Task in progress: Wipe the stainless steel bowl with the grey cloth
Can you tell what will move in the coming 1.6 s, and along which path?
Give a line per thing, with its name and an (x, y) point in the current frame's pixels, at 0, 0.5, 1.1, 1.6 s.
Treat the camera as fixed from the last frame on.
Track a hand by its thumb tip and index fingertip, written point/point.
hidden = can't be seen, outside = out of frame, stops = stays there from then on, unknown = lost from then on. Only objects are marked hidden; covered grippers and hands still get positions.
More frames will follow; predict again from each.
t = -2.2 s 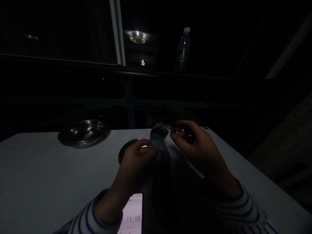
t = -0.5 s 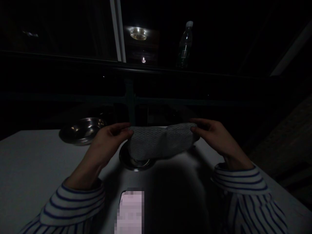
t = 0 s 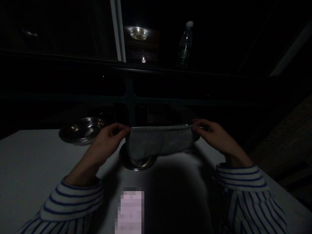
grey cloth: (161, 141) (168, 145) (149, 148) (153, 158)
left hand: (131, 129)/(131, 131) (153, 149)/(151, 141) (146, 131)/(148, 139) (152, 136)/(156, 142)
right hand: (193, 127)/(189, 127) (190, 121)/(185, 119) (171, 167)/(158, 157) (166, 147)/(162, 145)

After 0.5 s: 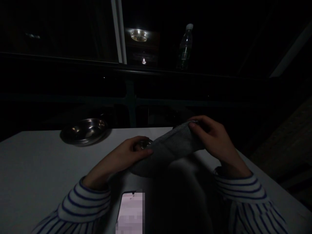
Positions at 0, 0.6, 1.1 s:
grey cloth: (168, 147) (149, 151) (153, 161)
left hand: (153, 151)/(152, 143) (147, 133)/(148, 141) (152, 139)/(157, 144)
right hand: (190, 124)/(186, 121) (171, 170)/(159, 160) (166, 149)/(163, 147)

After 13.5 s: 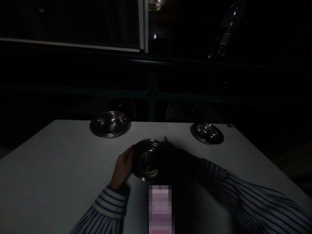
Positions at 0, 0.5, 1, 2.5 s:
small stainless steel bowl: (148, 159) (147, 158) (148, 158) (146, 151)
left hand: (135, 149)/(135, 145) (132, 150)/(135, 146) (131, 149)/(135, 148) (127, 150)/(134, 149)

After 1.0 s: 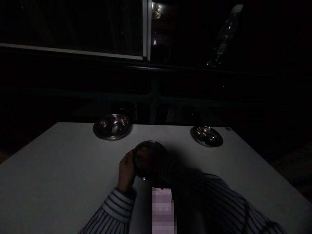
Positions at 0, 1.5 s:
small stainless steel bowl: (150, 160) (149, 153)

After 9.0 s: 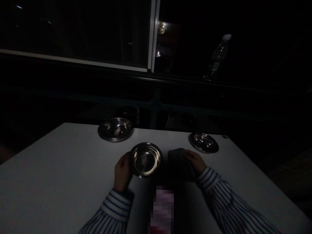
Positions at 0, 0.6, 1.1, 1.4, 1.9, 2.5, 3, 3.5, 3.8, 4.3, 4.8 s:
grey cloth: (179, 162) (192, 183) (185, 183) stops
small stainless steel bowl: (146, 160) (150, 160) (154, 156) (165, 149) (176, 146) (177, 139) (178, 138) (180, 136) stops
shallow stainless steel bowl: (204, 142) (204, 142) (204, 142) (204, 142) (204, 142) (204, 142) (204, 142) (204, 142) (204, 142) (202, 142) (206, 135)
left hand: (129, 156)/(131, 153) (135, 158)/(138, 157) (137, 156)/(138, 150) (148, 153)/(148, 147) (160, 139)/(159, 138) (166, 141)/(165, 139) (168, 140)/(167, 140) unknown
right hand: (182, 154)/(179, 154) (198, 167)/(193, 161) (171, 159)/(166, 160) (177, 154)/(172, 153) (188, 143)/(182, 139) (188, 146)/(185, 142) (184, 145)/(182, 143) (207, 146)/(202, 144) (223, 142)/(219, 143) (212, 142)/(212, 147) (218, 134)/(219, 138)

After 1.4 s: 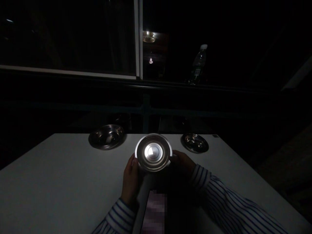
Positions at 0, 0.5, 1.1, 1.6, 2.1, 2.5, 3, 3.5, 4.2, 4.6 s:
small stainless steel bowl: (154, 153) (165, 149) (168, 142) (169, 141) (171, 138) (171, 138) (171, 138) (171, 138) hidden hidden
shallow stainless steel bowl: (195, 143) (195, 143) (195, 143) (195, 143) (195, 143) (195, 143) (194, 143) (196, 136) (172, 136) (168, 139)
left hand: (138, 158)/(140, 152) (149, 143)/(150, 142) (157, 145)/(157, 143) (160, 143)/(160, 143) unknown
right hand: (167, 157)/(163, 156) (178, 145)/(173, 141) (180, 148)/(177, 144) (176, 147)/(175, 146) (198, 147)/(193, 145) (213, 142)/(210, 142) (204, 143)/(204, 147) (208, 134)/(209, 138) (184, 130)/(185, 133) (178, 135)/(179, 137)

